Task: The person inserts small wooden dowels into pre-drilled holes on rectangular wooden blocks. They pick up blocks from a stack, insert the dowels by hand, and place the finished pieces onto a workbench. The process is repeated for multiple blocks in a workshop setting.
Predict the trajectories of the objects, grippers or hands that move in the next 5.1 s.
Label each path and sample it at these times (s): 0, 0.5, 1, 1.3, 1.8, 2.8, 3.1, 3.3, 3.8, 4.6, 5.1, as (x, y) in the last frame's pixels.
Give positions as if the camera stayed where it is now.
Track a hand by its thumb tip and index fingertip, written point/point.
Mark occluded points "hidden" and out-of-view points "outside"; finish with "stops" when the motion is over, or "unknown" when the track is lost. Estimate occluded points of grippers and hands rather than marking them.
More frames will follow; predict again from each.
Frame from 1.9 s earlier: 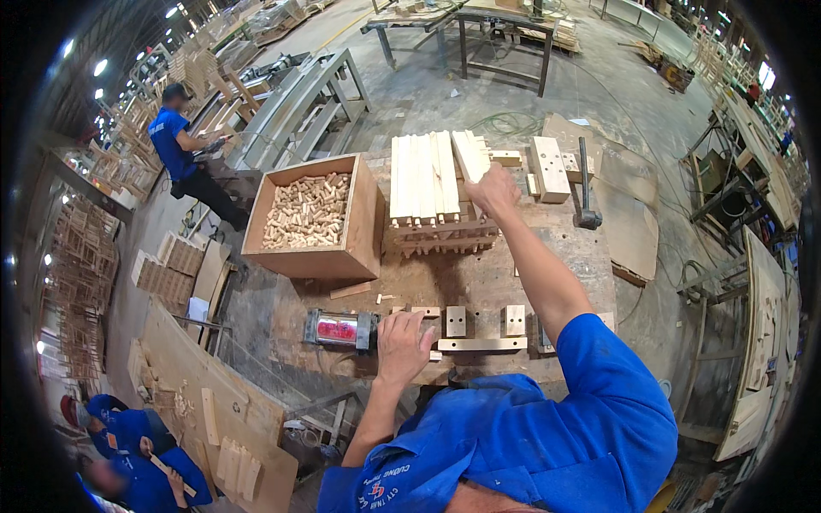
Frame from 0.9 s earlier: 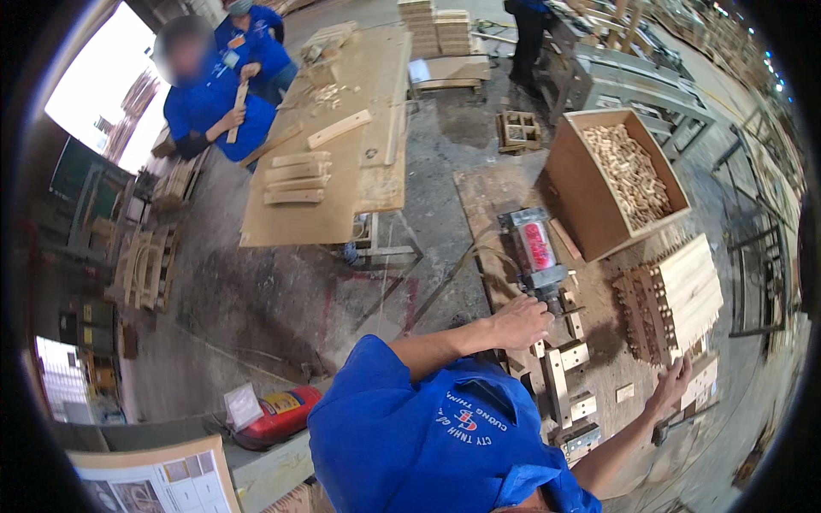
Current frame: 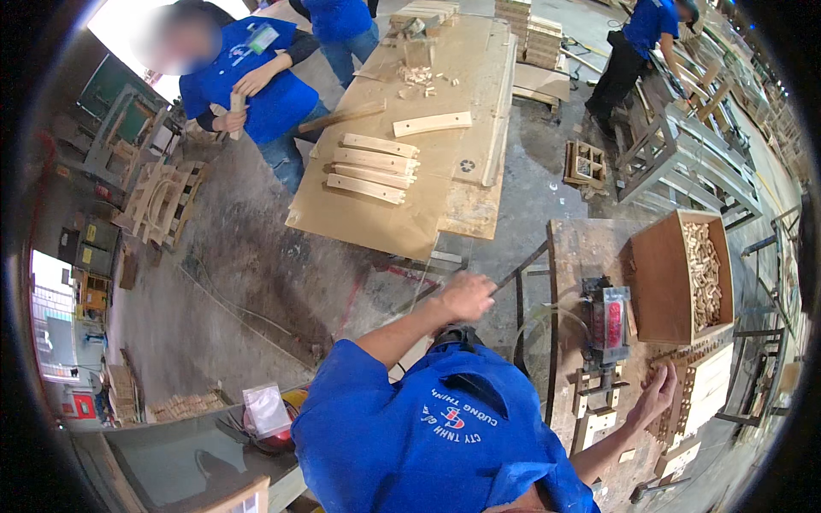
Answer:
pair of pale wooden blocks with dowels: (367, 185) (365, 183) (366, 178) (368, 179) (370, 201) (471, 195) (489, 192) (490, 197) (486, 191) (461, 193) (464, 191)
left hand: (492, 304)/(490, 291) (374, 196)/(378, 182) (376, 183)/(386, 164) (379, 183)/(383, 167) (375, 221)/(386, 187) (489, 219)/(468, 177) (495, 203)/(485, 174) (492, 197)/(490, 181) (495, 198)/(498, 185) (471, 190)/(477, 180) (461, 181)/(475, 177)
right hand: (666, 368)/(668, 360) (619, 296)/(624, 287) (610, 300)/(616, 294) (598, 297)/(603, 292) (580, 304)/(583, 300) (468, 243)/(480, 221) (483, 233)/(490, 216) (491, 226)/(498, 210) (485, 228)/(513, 200) (464, 235)/(491, 196) (467, 232)/(496, 198)

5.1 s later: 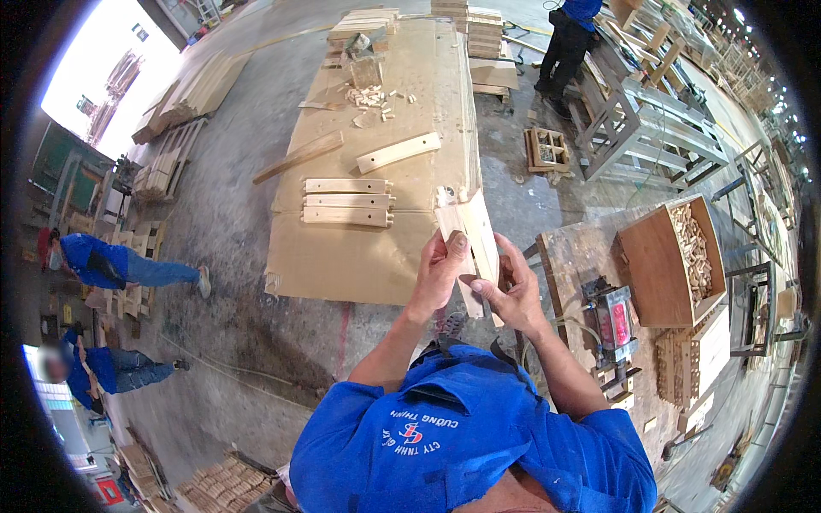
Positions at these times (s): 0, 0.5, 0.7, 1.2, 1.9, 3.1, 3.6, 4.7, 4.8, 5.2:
pair of pale wooden blocks with dowels: (470, 250) (484, 245) (483, 246) (488, 262) (473, 238) (476, 241) (493, 237) (528, 242) (532, 243) (538, 245)
left hand: (461, 236)/(472, 224) (458, 232)/(481, 226) (457, 233)/(482, 226) (457, 226)/(480, 230) (478, 221)/(481, 209) (487, 231)/(486, 208) (505, 229)/(506, 199) (540, 250)/(546, 211) (543, 252)/(548, 212) (550, 255)/(555, 212)
right hand: (474, 284)/(494, 238) (504, 259)/(501, 245) (499, 261)/(502, 243) (498, 261)/(516, 244) (484, 275)/(487, 248) (474, 293)/(476, 261) (480, 293)/(479, 270) (495, 296)/(496, 277) (495, 295)/(496, 276) (501, 296)/(505, 274)

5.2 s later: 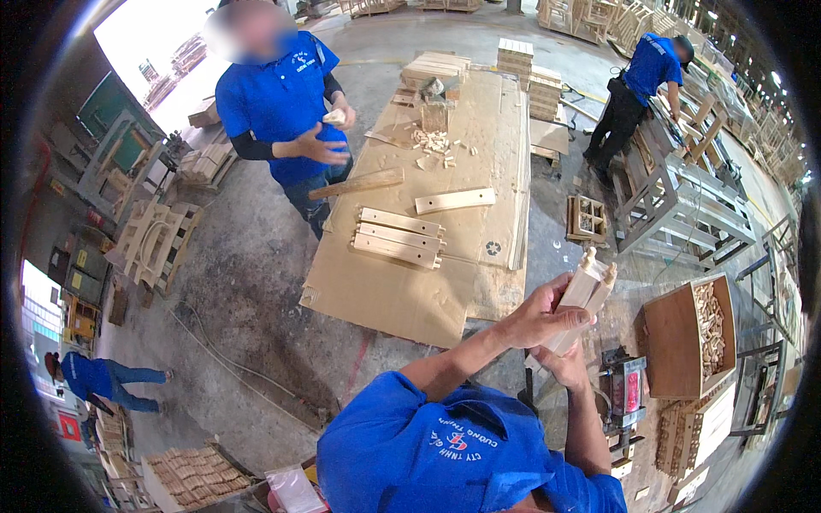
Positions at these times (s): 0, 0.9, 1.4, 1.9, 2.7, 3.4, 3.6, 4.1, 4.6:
pair of pale wooden blocks with dowels: (575, 308) (585, 292) (633, 366) (626, 490) (614, 490) (611, 487) stops
left hand: (586, 317)/(595, 280) (582, 332)/(578, 299) (617, 395)/(643, 362) (615, 484)/(642, 486) (605, 492)/(623, 488) (586, 504)/(620, 493) stops
right hand: (533, 350)/(539, 331) (543, 334)/(553, 321) (581, 381)/(616, 371) outside outside stops

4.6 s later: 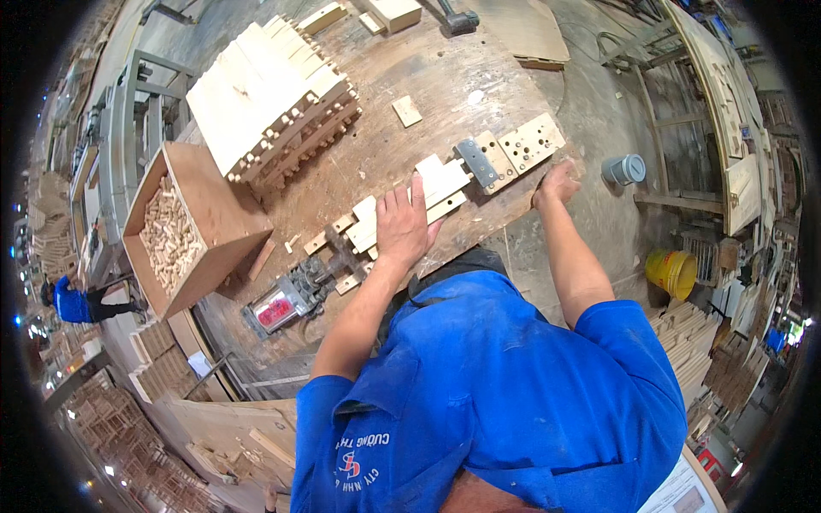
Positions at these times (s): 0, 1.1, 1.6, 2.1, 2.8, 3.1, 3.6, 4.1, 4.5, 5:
pair of pale wooden blocks with dowels: (408, 205) (403, 196) (402, 196) (405, 198) (394, 191) (403, 194) (330, 103) (301, 23) (320, 75) (316, 37)
left hand: (441, 218)/(415, 172) (425, 215)/(405, 167) (427, 215)/(405, 167) (409, 221)/(391, 183) (385, 213)/(373, 184) (410, 213)/(393, 179) (333, 152)/(286, 119) (250, 169)/(222, 163) (227, 130)/(214, 125) (234, 166)/(232, 164)
right hand: (570, 159)/(570, 182) (561, 156)/(562, 179) (558, 156)/(561, 177) (558, 158)/(561, 180) (560, 148)/(585, 154) (463, 177)/(455, 135) (374, 130)/(382, 101) (313, 50)/(340, 36) (352, 38)/(320, 24) (327, 16)/(297, 32)

